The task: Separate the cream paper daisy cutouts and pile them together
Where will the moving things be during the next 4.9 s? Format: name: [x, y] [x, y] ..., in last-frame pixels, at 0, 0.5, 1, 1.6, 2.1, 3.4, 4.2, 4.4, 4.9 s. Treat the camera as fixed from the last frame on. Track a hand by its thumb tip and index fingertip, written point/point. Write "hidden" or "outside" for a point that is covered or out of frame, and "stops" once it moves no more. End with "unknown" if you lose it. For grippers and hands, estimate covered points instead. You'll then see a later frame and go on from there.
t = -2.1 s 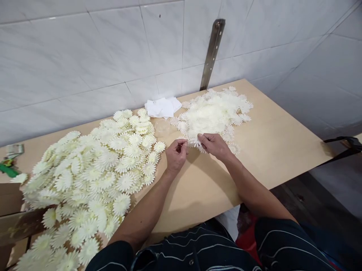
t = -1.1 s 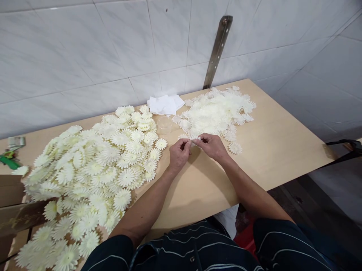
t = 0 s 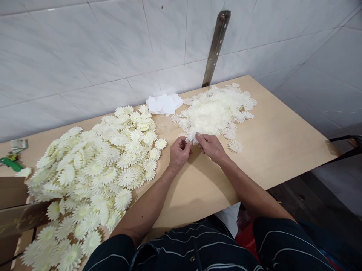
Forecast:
stack of cream paper daisy cutouts: [161, 143] [161, 143] [161, 143] [161, 143] [161, 143] [150, 140] [190, 138] stops
left hand: [196, 140]/[189, 142] [193, 138]/[188, 143] [194, 139]/[192, 145] [194, 140]/[193, 142] [193, 141]/[193, 142] [198, 148]/[197, 147] [190, 135]/[187, 140] [188, 135]/[186, 142] [191, 137]/[188, 144]
right hand: [195, 132]/[202, 146] [207, 124]/[212, 139] [195, 134]/[201, 140] [232, 89]/[235, 93] [243, 92]/[242, 95] [160, 143]/[163, 146] [191, 134]/[190, 130] [186, 138]/[186, 127] [185, 136]/[185, 124]

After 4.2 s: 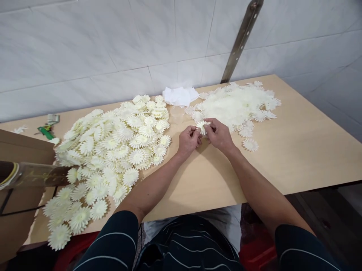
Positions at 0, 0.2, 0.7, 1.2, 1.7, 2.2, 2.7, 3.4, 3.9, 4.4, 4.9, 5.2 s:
stack of cream paper daisy cutouts: [203, 127] [201, 126] [203, 125] hidden hidden hidden hidden [220, 123] [218, 124] [217, 125] [215, 127] [206, 133]
left hand: [203, 126]/[199, 131] [201, 126]/[198, 133] [204, 126]/[199, 135] [201, 124]/[199, 131] [205, 125]/[201, 134] [204, 126]/[200, 134] [206, 127]/[202, 135] [207, 131]/[205, 139] [212, 140]/[208, 143] [209, 133]/[205, 137] [210, 129]/[205, 132] [209, 129]/[203, 138]
right hand: [204, 125]/[202, 122] [198, 128]/[199, 119] [197, 126]/[198, 115] [207, 118]/[208, 125] [231, 102]/[229, 112] [240, 103]/[243, 109] [220, 113]/[220, 116] [212, 125]/[218, 121] [213, 110]/[222, 132] [210, 117]/[214, 122] [211, 120]/[208, 116] [204, 122]/[197, 126]

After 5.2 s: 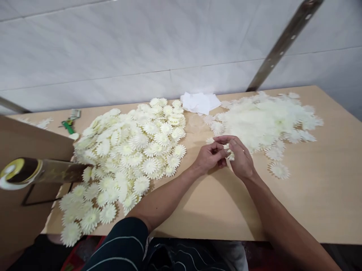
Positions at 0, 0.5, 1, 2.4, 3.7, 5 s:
stack of cream paper daisy cutouts: [230, 154] [221, 147] [221, 147] [229, 148] [220, 147] [222, 142]
left hand: [234, 149]/[222, 154] [221, 136]/[212, 148] [224, 143]/[216, 147] [228, 142]/[224, 145] [221, 137]/[215, 145] [222, 139]/[215, 142]
right hand: [227, 139]/[218, 140] [215, 153]/[215, 138] [223, 140]/[218, 140] [222, 151]/[224, 133] [217, 143]/[222, 150] [216, 143]/[225, 146]

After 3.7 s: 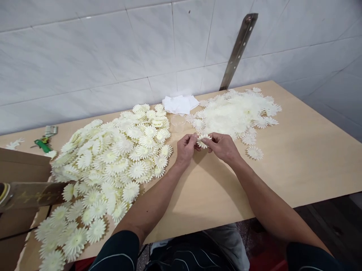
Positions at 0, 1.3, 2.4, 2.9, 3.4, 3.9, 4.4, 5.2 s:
right hand: [199, 137]/[205, 144] [198, 137]/[208, 140] [198, 139]/[203, 140] [198, 138]/[204, 143] [202, 134]/[205, 142] [207, 128]/[210, 138] [220, 124]/[220, 132] [214, 123]/[217, 130]

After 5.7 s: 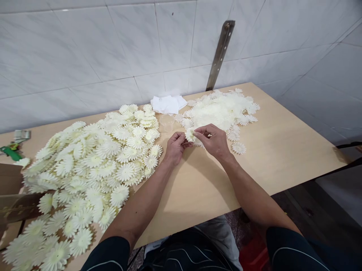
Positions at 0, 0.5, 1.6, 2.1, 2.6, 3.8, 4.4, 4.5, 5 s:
stack of cream paper daisy cutouts: [191, 135] [191, 137] [191, 138] [192, 137] [190, 140] [190, 138] [188, 145] stops
thin cream paper daisy cutout: hidden hidden hidden hidden hidden [200, 130] [193, 135] stops
right hand: [193, 132]/[195, 132] [189, 135]/[193, 138] [190, 135]/[193, 138] [195, 130]/[197, 136] [190, 135]/[194, 137] [201, 124]/[208, 124] [195, 132]/[197, 130] stops

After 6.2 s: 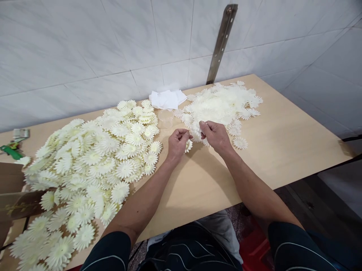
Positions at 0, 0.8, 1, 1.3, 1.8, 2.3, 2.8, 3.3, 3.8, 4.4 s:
stack of cream paper daisy cutouts: [188, 145] [189, 147] [189, 147] [189, 146] [189, 146] [189, 145] [189, 146] [188, 139] [189, 137] [193, 134]
right hand: [198, 119]/[205, 135] [194, 123]/[204, 138] [195, 123]/[204, 138] [196, 124]/[196, 125] [195, 126]/[196, 132] [219, 111]/[223, 108] [196, 127]/[196, 127] [202, 121]/[204, 123] [188, 135]/[193, 135] [193, 129]/[196, 131]

